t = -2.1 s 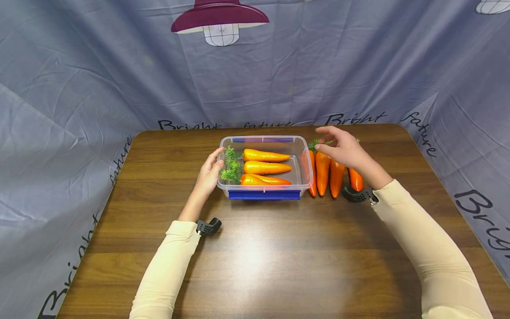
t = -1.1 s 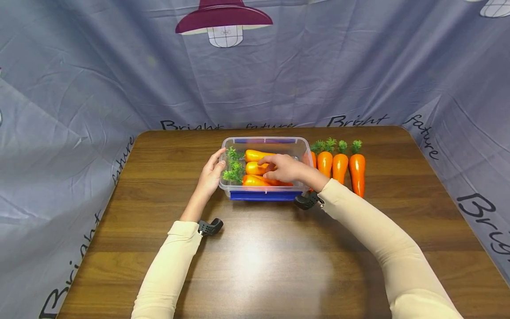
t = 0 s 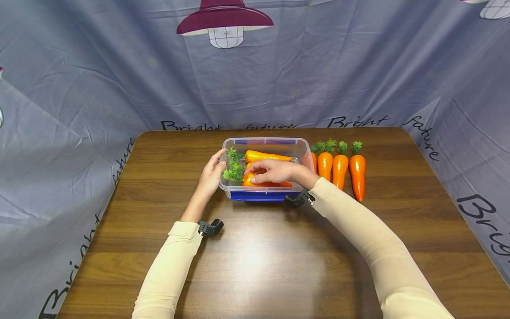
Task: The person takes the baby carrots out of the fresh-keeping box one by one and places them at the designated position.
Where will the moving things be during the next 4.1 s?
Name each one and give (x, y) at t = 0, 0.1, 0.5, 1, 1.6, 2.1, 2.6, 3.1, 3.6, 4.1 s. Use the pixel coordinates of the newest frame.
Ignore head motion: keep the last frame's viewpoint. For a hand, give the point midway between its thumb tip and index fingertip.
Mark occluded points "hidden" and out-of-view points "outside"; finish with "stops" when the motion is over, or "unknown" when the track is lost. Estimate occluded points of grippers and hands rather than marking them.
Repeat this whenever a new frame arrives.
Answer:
orange toy carrot with green top: (260, 183) (260, 183) (260, 183) (275, 166) (300, 155) (323, 154) (344, 159) (365, 165) (376, 171) (372, 177)
right hand: (252, 180) (254, 179) (256, 177) (272, 147) (305, 130) (329, 137) (352, 143) (375, 150) (384, 155) (381, 162)

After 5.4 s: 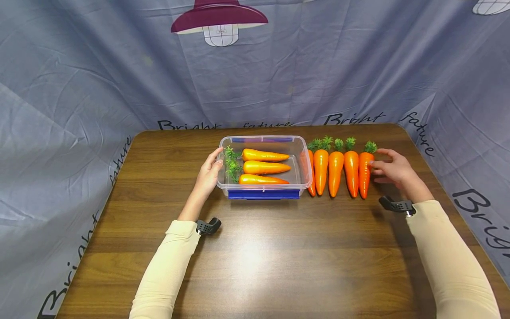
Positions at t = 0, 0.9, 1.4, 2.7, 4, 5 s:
orange toy carrot with green top: (261, 180) (261, 180) (261, 180) (253, 182) (262, 171) (288, 153)
right hand: (380, 156) (343, 137) (287, 139) (250, 183) (259, 164) (292, 136)

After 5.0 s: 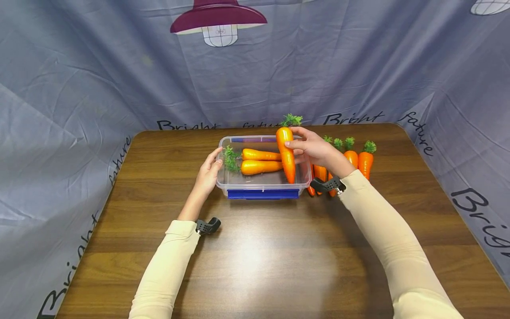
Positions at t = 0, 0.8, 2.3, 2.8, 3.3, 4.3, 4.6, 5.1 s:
orange toy carrot with green top: (287, 153) (336, 153) (383, 172) (377, 174) stops
right hand: (291, 136) (343, 135) (392, 155) (390, 160) stops

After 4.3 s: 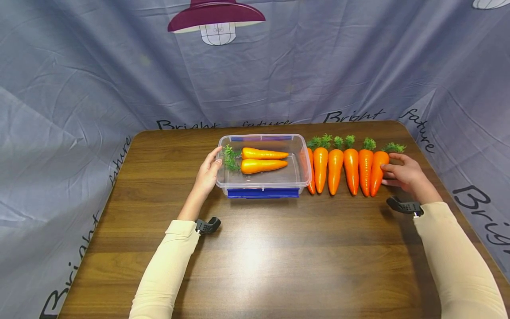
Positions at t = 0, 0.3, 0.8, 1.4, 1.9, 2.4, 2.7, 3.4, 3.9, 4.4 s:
yellow-orange toy carrot with green top: (262, 165) (262, 165) (262, 165) (262, 165) (262, 165) (262, 165) (262, 165) (260, 171) (259, 175) (257, 176)
right hand: (392, 159) (393, 159) (393, 160) (388, 145) (338, 132) (283, 140) (266, 150) (256, 163) (253, 172) (252, 172)

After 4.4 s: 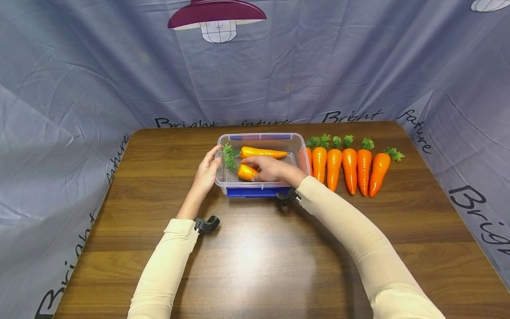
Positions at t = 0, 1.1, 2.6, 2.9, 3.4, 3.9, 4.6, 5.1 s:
yellow-orange toy carrot with green top: (257, 175) (272, 155) (385, 163) (394, 169) (395, 174) (393, 173) (397, 176) (393, 172)
right hand: (251, 171) (269, 144) (393, 145) (407, 152) (408, 158) (405, 158) (410, 160) (405, 159)

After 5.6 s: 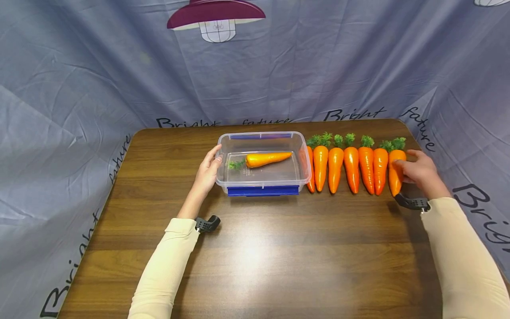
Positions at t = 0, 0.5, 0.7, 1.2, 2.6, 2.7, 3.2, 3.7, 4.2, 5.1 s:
yellow-orange toy carrot with green top: (266, 159) (266, 159) (266, 159) (266, 159) (261, 164) (261, 164) (263, 165) (276, 148) (331, 139) (413, 169)
right hand: (410, 155) (409, 141) (386, 129) (306, 130) (258, 162) (258, 161) (258, 156) (275, 131) (338, 118) (427, 153)

